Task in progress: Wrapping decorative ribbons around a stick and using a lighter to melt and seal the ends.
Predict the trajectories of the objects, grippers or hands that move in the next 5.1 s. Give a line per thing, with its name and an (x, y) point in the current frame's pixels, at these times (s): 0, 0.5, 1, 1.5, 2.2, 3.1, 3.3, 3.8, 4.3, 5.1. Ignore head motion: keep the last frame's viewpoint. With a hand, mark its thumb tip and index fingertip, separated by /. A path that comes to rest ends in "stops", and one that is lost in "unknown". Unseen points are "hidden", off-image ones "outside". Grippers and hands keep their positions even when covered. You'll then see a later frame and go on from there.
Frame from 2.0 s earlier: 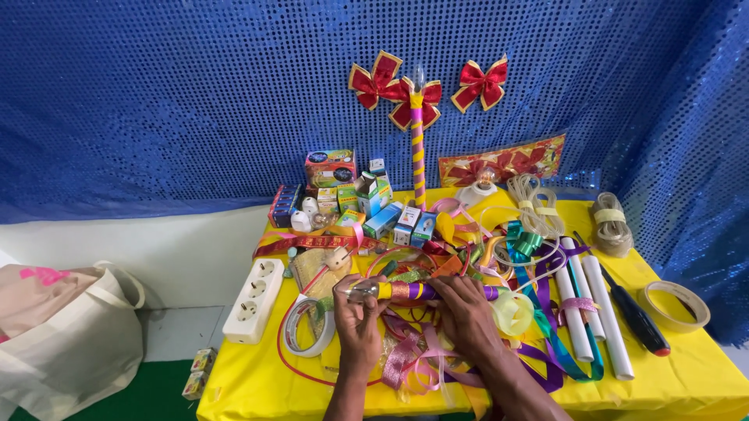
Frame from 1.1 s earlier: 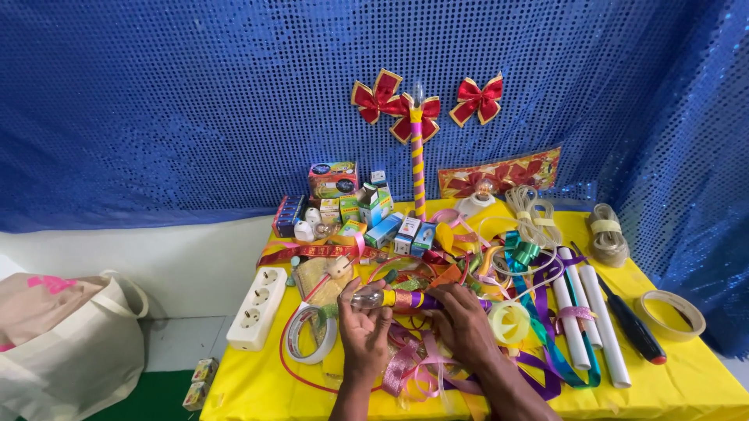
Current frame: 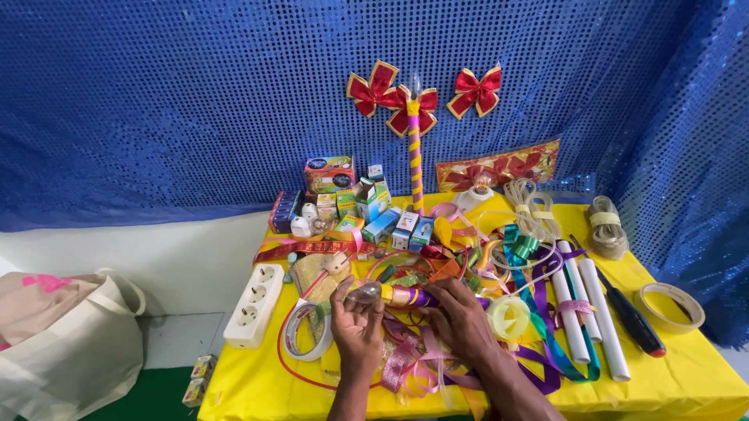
purple and yellow ribbon-wrapped stick with bulb: (421, 298) (420, 299) (418, 299) (421, 299) (419, 296) (376, 249) (371, 252) (371, 264) (361, 272) (359, 273)
left hand: (382, 304)/(356, 280) (383, 307)/(362, 284) (388, 305)/(378, 289) (384, 312)/(374, 278) (382, 306)/(367, 272) (346, 240)/(314, 216) (338, 245)/(304, 220) (331, 257)/(303, 235) (320, 265)/(298, 253) (319, 269)/(299, 253)
right hand: (423, 307)/(423, 285) (431, 304)/(423, 288) (429, 306)/(425, 292) (427, 307)/(425, 286) (437, 305)/(424, 289) (471, 256)/(460, 249) (470, 272)/(462, 260) (499, 278)/(487, 266) (469, 343)/(463, 341) (473, 338)/(464, 336)

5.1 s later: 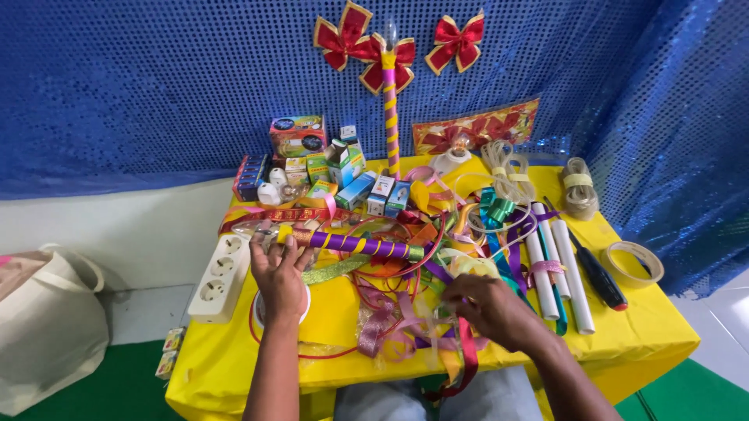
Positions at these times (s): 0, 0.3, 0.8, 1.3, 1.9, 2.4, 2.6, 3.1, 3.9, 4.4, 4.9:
purple and yellow ribbon-wrapped stick with bulb: (335, 241) (330, 238) (329, 245) (329, 246) (327, 244) (325, 243) (323, 242) (313, 241) (324, 248) (336, 247) (357, 239)
loose white electrical cord: (503, 222) (503, 222) (501, 221) (507, 211) (521, 205) (537, 187) (504, 209) (473, 212) (473, 215) (474, 213) (472, 206)
left hand: (291, 238)/(269, 221) (279, 238)/(257, 227) (286, 240)/(264, 229) (287, 243)/(267, 230) (285, 244)/(264, 230) (284, 244)/(262, 231) (280, 244)/(259, 231) (259, 246)/(243, 236) (269, 251)/(254, 236) (280, 249)/(262, 231) (315, 245)/(289, 226)
right hand: (451, 302)/(443, 300) (507, 263)/(495, 253) (501, 253)/(496, 248) (525, 212)/(509, 214) (550, 179)/(550, 196) (579, 164)/(568, 164) (516, 203)/(508, 198) (448, 242)/(441, 236) (442, 256)/(434, 252) (438, 256)/(435, 255) (457, 238)/(453, 226)

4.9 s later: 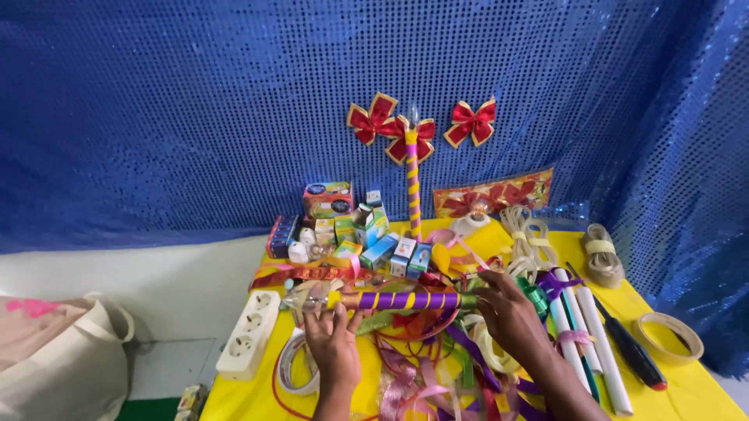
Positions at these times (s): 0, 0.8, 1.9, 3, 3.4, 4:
purple and yellow ribbon-wrapped stick with bulb: (380, 301) (383, 301) (384, 308) (366, 305) (367, 307) (390, 285)
left hand: (341, 305)/(317, 285) (338, 307)/(315, 288) (345, 314)/(319, 291) (320, 311)/(295, 293) (320, 314)/(296, 297) (347, 283)/(329, 269)

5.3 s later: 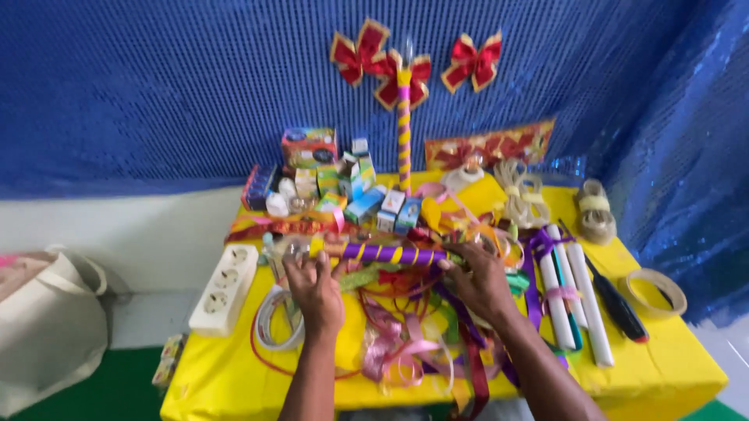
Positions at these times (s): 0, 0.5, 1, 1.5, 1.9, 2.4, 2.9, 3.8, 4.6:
purple and yellow ribbon-wrapped stick with bulb: (372, 253) (374, 254) (362, 255) (352, 251) (350, 253) (351, 255) (358, 254) (360, 257) (365, 256)
loose white electrical cord: (486, 243) (487, 244) (483, 244) (475, 242) (472, 244) (470, 246) (474, 244) (478, 246) (481, 246)
left hand: (320, 248)/(302, 245) (314, 252)/(307, 249) (306, 254)/(285, 248) (292, 258)/(269, 252) (288, 257)/(265, 251) (294, 255)/(264, 251) (306, 252)/(272, 244) (306, 253)/(284, 243) (292, 256)/(297, 237)
right hand: (439, 265)/(441, 245) (450, 263)/(446, 249) (466, 260)/(452, 247) (462, 256)/(459, 250) (472, 256)/(467, 256) (473, 258)/(465, 257) (473, 257)/(466, 256) (452, 272)/(458, 262) (457, 270)/(467, 261)

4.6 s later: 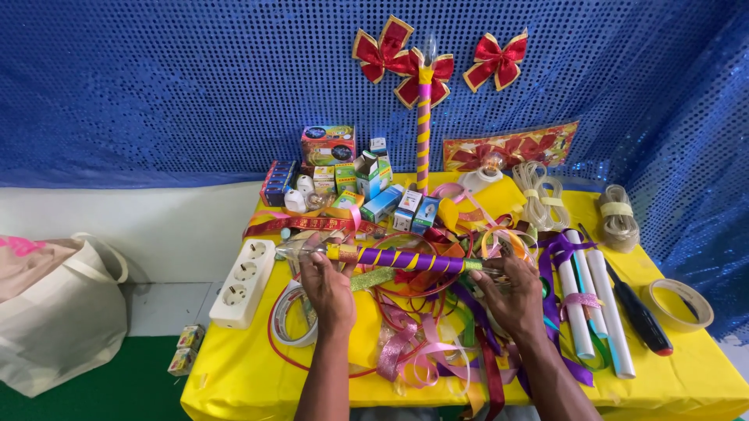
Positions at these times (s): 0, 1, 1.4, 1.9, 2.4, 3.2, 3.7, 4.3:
left hand: (312, 254)/(317, 236) (319, 253)/(310, 236) (311, 255)/(315, 237) (325, 253)/(320, 236) (327, 254)/(321, 235) (339, 253)/(324, 233) (353, 255)/(327, 237) (315, 256)/(322, 237)
right hand: (475, 275)/(486, 267) (474, 276)/(482, 272) (475, 278)/(483, 274) (482, 276)/(488, 275) (489, 272)/(490, 275) stops

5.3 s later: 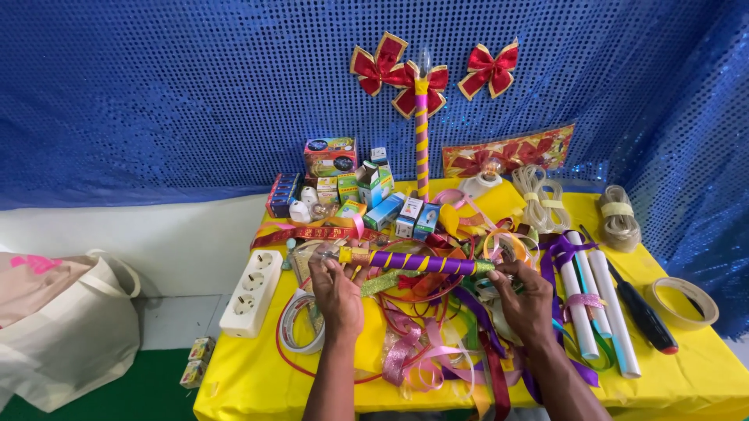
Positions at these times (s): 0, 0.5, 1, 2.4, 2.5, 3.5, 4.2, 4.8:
left hand: (324, 260)/(326, 246) (350, 260)/(320, 241) (346, 260)/(321, 237) (350, 257)/(292, 250) (352, 258)/(285, 251) (343, 259)/(288, 249) stops
right hand: (487, 272)/(489, 274) (483, 276)/(486, 277) (485, 278)/(488, 279) (485, 277)/(487, 278) (485, 277)/(486, 279) (482, 284)/(488, 277) (484, 281)/(490, 270) (476, 284)/(485, 267)

